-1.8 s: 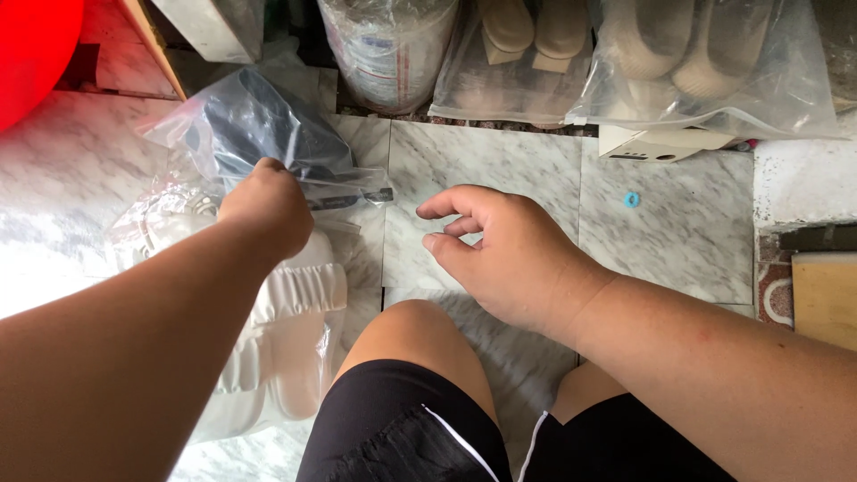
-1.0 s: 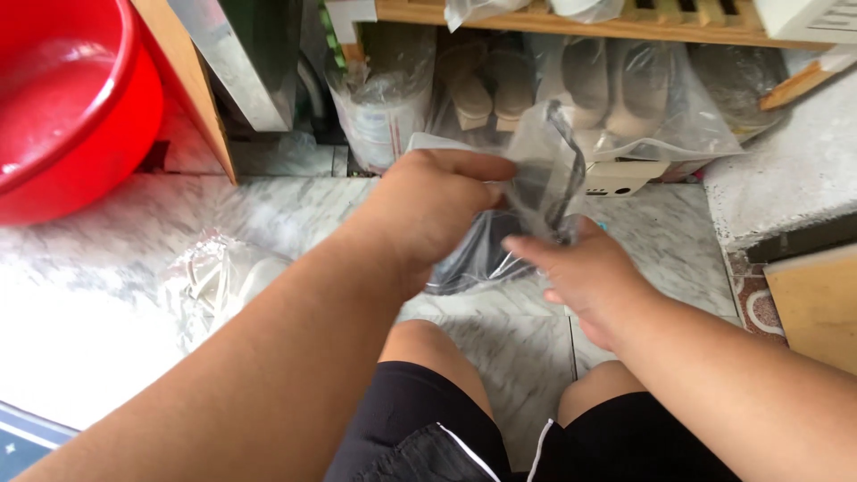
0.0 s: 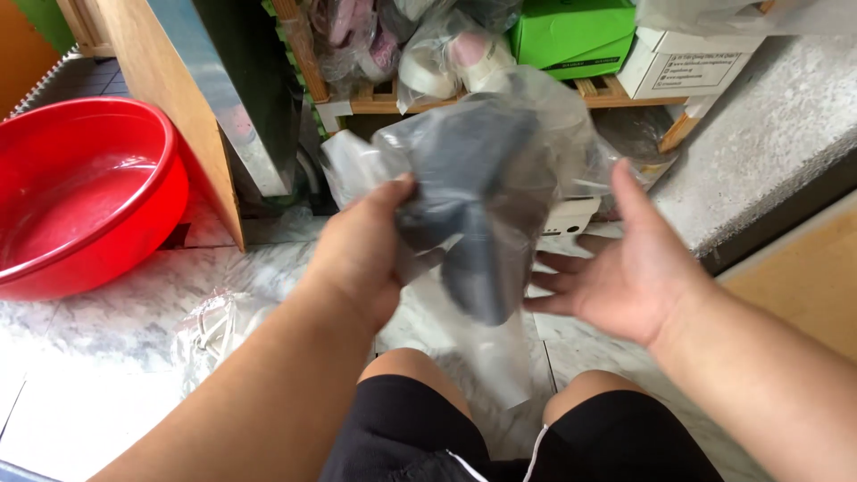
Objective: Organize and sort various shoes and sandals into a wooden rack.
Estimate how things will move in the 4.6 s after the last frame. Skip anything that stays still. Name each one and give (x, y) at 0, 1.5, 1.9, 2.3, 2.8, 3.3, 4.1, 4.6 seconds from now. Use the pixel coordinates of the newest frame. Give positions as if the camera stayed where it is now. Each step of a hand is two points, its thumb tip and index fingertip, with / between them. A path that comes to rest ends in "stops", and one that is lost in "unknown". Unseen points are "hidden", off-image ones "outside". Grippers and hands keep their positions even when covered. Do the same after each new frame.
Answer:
black shoes in a clear plastic bag: (475, 201) (553, 220) (588, 142) (583, 101) (608, 75) (609, 74) (604, 77) hidden
left hand: (399, 175)/(418, 190) (467, 197)/(506, 232) (578, 149)/(503, 132) (562, 138)/(514, 71) (615, 44)/(559, 62) (611, 8)/(568, 37) (620, 94)/(559, 31) (580, 48)/(554, 59)
right hand: (619, 161)/(577, 230) (617, 228)/(565, 240) (635, 156)/(604, 171) (642, 117)/(626, 130) (680, 93)/(667, 102) (635, 89)/(637, 85) (629, 104)/(623, 99) (639, 79)/(630, 95)

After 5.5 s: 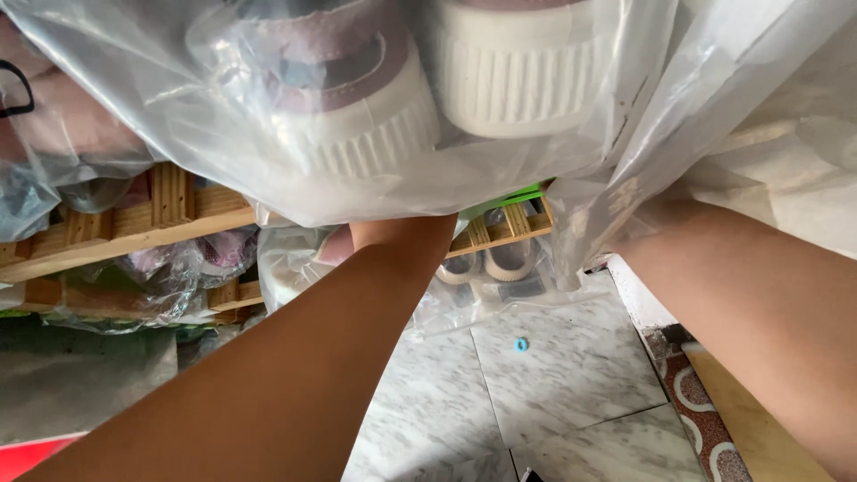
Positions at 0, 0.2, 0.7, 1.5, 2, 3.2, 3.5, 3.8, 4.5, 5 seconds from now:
left hand: (445, 183)/(433, 177) (454, 190)/(440, 187) (459, 235)/(451, 166) (431, 267)/(446, 185) (446, 284)/(453, 202) outside/(455, 479) outside outside outside outside
right hand: (541, 190)/(539, 188) (539, 201)/(537, 196) (536, 219)/(535, 208) (527, 276)/(527, 239) (502, 318)/(509, 284) outside outside outside outside outside

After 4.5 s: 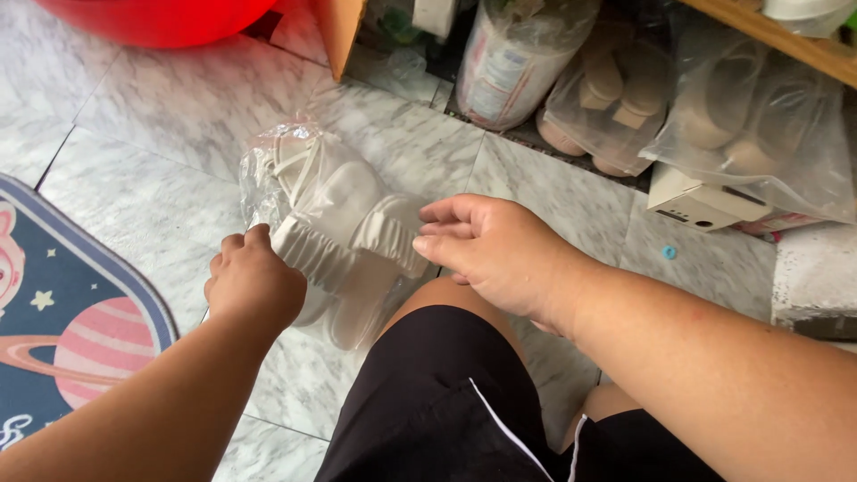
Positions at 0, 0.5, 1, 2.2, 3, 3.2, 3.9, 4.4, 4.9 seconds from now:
white ruched slides in a plastic bag: (348, 254) (345, 247) (352, 235) outside hidden hidden hidden hidden hidden
left hand: (275, 279)/(263, 230) (301, 279)/(250, 252) (330, 275)/(297, 268) outside unknown
right hand: (422, 243)/(420, 220) (396, 252)/(399, 233) (403, 236)/(411, 224) outside/(803, 40) unknown

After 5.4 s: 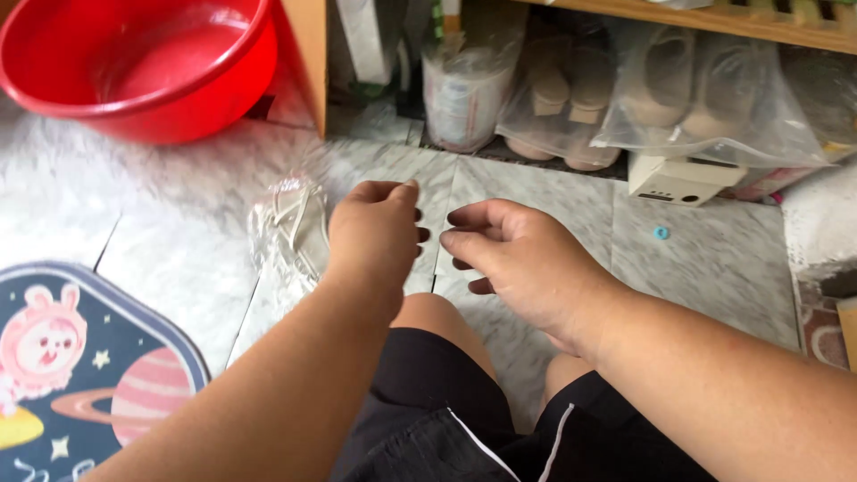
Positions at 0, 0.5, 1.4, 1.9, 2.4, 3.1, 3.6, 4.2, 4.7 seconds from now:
white strappy sandals in a plastic bag: (295, 241) (295, 241) (281, 290) (393, 218) (650, 169) outside outside outside outside
left hand: (413, 185)/(417, 192) (324, 320)/(297, 330) (320, 309)/(306, 324) (437, 244)/(416, 235) (664, 256)/(634, 227) (851, 241)/(746, 215) outside outside (808, 186)/(826, 136)
right hand: (443, 232)/(441, 221) (399, 294)/(399, 277) (409, 301)/(409, 294) (461, 237)/(444, 281) (676, 223)/(632, 226) outside outside outside outside

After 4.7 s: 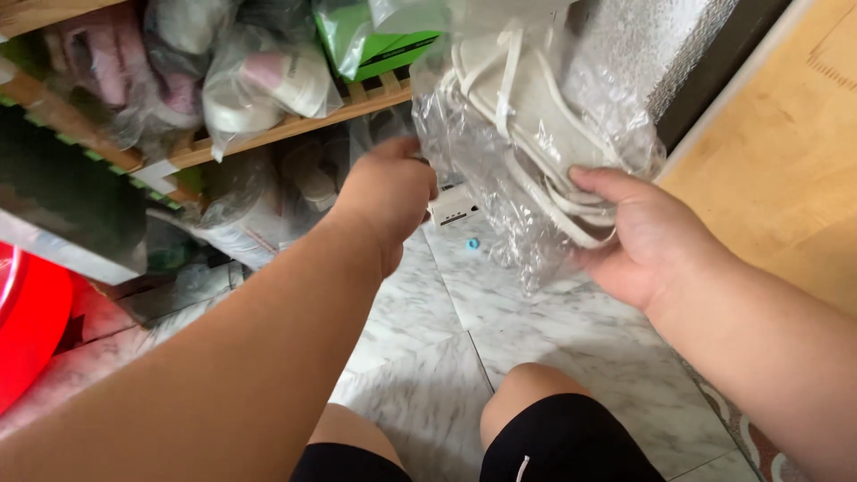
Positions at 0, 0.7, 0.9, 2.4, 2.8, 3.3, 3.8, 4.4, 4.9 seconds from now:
white strappy sandals in a plastic bag: (536, 141) (608, 103) (616, 113) hidden hidden hidden hidden hidden hidden
left hand: (430, 184)/(441, 145) outside outside (384, 45)/(452, 47) (415, 41)/(471, 43) (462, 42)/(497, 46) (489, 22)/(502, 39) outside outside
right hand: (581, 170)/(571, 171) (658, 133)/(640, 139) (660, 135)/(639, 143) (631, 2)/(607, 12) outside (627, 73)/(628, 85) (659, 58)/(646, 66) outside outside

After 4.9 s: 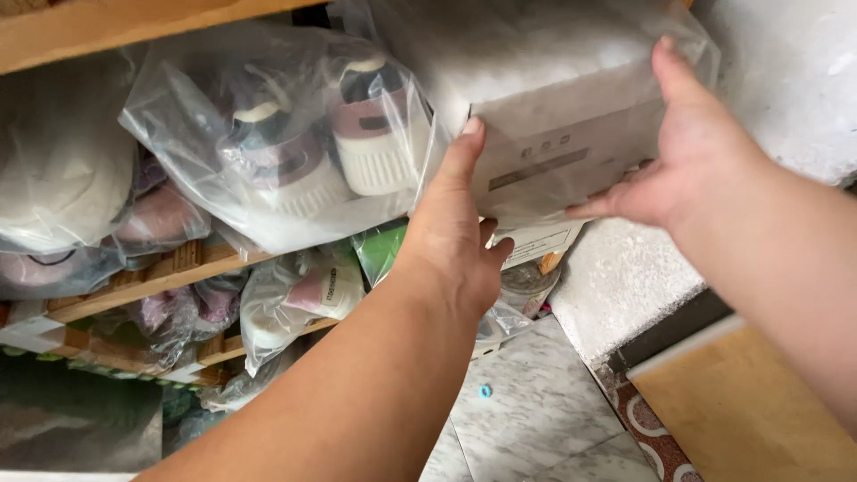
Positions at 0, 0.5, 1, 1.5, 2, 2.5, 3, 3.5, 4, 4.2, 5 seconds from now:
white shoebox in a plastic bag: (562, 120) (588, 95) (583, 97) (575, 119) (568, 112) stops
left hand: (475, 126)/(465, 170) (488, 131)/(475, 155) (506, 173)/(512, 161) (505, 201)/(504, 198) (466, 237)/(469, 234) (436, 309)/(440, 298) (394, 439)/(406, 414) outside/(393, 448) outside/(441, 456) outside/(436, 467) unknown
right hand: (664, 35)/(640, 101) (743, 50)/(652, 102) (685, 140)/(632, 131) (673, 132)/(619, 135) (631, 221)/(594, 223) (535, 280)/(516, 290) (470, 416)/(447, 423) (445, 467)/(420, 461) (497, 471)/(463, 467) outside unknown

